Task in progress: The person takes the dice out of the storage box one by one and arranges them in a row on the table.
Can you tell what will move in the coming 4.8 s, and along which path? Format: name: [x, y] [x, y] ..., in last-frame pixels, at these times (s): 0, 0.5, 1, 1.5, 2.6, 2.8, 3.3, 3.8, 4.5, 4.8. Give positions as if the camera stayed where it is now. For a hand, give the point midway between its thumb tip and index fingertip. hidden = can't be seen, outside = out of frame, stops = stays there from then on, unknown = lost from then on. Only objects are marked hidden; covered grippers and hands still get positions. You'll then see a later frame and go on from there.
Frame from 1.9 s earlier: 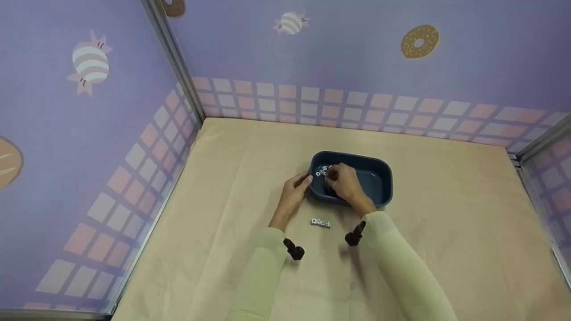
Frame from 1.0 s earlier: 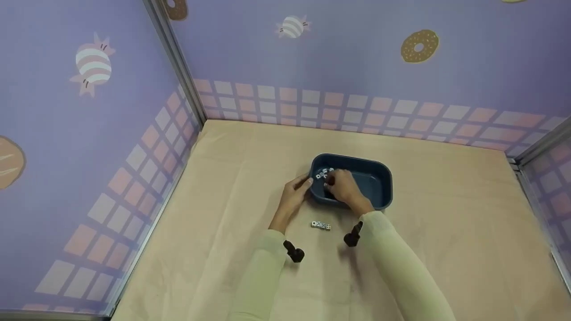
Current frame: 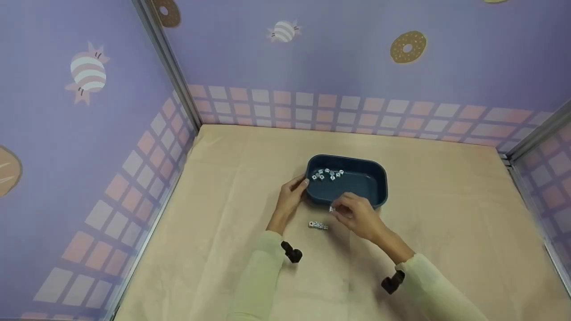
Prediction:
small white die: [332, 209] [331, 226] stops
right hand: [328, 208] [328, 223] [324, 225] [324, 224] [334, 165] [332, 161] [330, 173] stops

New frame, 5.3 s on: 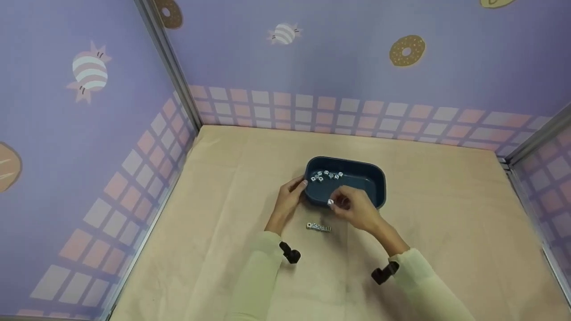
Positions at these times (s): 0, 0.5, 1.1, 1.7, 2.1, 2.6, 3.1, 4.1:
small white die: [331, 202] [335, 224] [332, 229] stops
right hand: [328, 201] [332, 223] [328, 226] [326, 227] [326, 227] [326, 225] [326, 225] [339, 166]

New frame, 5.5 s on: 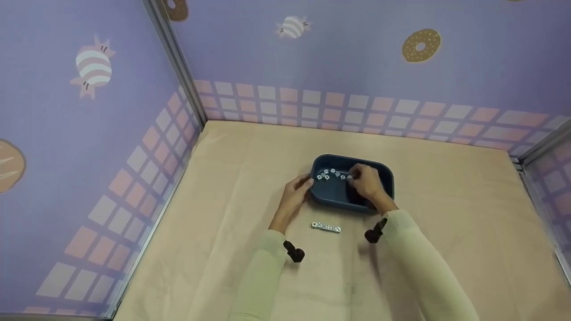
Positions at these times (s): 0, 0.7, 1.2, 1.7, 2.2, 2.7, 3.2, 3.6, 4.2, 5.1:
small white die: [350, 177] [348, 218] [344, 230] stops
right hand: [346, 173] [344, 215] [339, 227] [337, 227] [336, 227] [335, 227] [341, 223] [350, 190] [343, 166] [338, 173]

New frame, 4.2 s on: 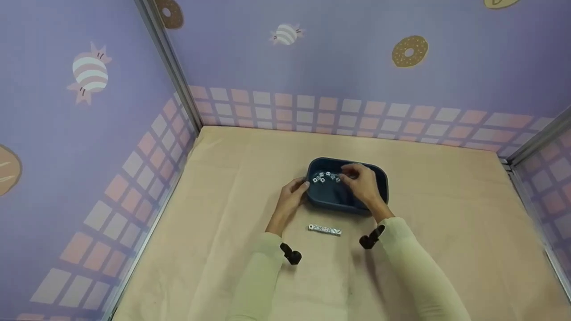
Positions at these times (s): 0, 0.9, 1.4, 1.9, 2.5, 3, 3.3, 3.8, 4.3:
small white die: [338, 179] [338, 179] [340, 183] [338, 179] [350, 204] [345, 228] [344, 232] stops
right hand: [338, 169] [333, 175] [334, 180] [333, 176] [345, 202] [339, 226] [338, 231] stops

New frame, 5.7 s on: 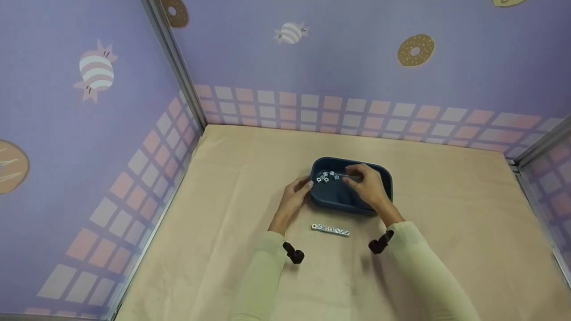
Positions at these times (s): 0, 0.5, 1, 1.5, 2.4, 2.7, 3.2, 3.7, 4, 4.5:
small white die: [336, 177] [336, 177] [336, 178] [338, 181] [347, 197] [352, 220] [355, 237] [352, 236] stops
right hand: [341, 171] [335, 167] [331, 175] [334, 179] [343, 195] [347, 219] [351, 235] [348, 233] stops

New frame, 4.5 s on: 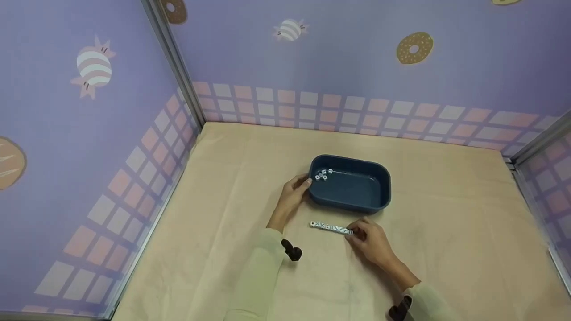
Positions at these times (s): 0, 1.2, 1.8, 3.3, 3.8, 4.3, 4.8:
right hand: [343, 229] [340, 197] [328, 165] [329, 176] [329, 176] [329, 176] [335, 177]

